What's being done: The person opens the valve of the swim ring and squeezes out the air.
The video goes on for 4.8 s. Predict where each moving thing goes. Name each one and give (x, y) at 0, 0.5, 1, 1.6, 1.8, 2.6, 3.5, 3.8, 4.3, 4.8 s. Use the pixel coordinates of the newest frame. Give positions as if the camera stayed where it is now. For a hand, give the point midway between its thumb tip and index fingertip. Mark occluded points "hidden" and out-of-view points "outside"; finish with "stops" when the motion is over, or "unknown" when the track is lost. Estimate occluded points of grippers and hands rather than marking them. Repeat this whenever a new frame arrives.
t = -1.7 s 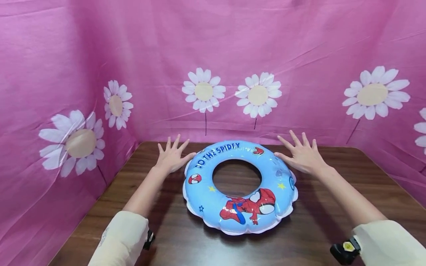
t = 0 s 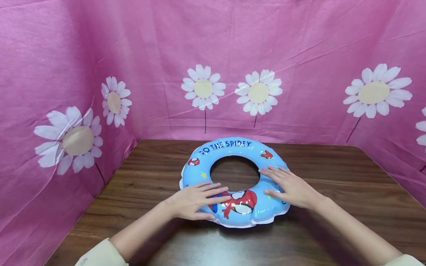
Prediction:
left hand: (226, 212) (250, 203) (240, 208) (239, 204) stops
right hand: (268, 184) (269, 168) (274, 182) (265, 194) (264, 197) (246, 187) (252, 195) stops

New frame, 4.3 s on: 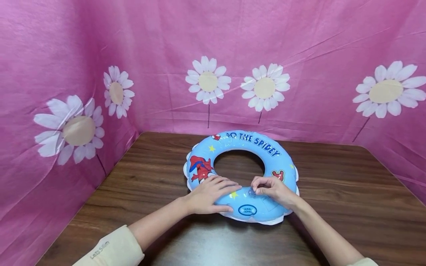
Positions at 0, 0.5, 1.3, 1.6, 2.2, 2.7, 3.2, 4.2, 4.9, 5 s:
left hand: (243, 201) (242, 202) (234, 161) (216, 147) (215, 151) stops
right hand: (259, 193) (259, 191) (259, 201) (261, 196) (270, 165) (271, 167) (271, 168) (275, 163) (264, 154) (264, 155)

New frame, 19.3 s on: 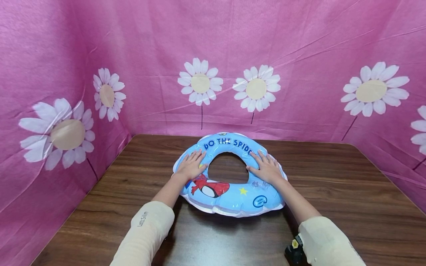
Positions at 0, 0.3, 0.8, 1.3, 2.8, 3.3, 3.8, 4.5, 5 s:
blue Spider-Man swim ring: (230, 175) (230, 175) (232, 183) (235, 183) (235, 188) (235, 185) (234, 181) stops

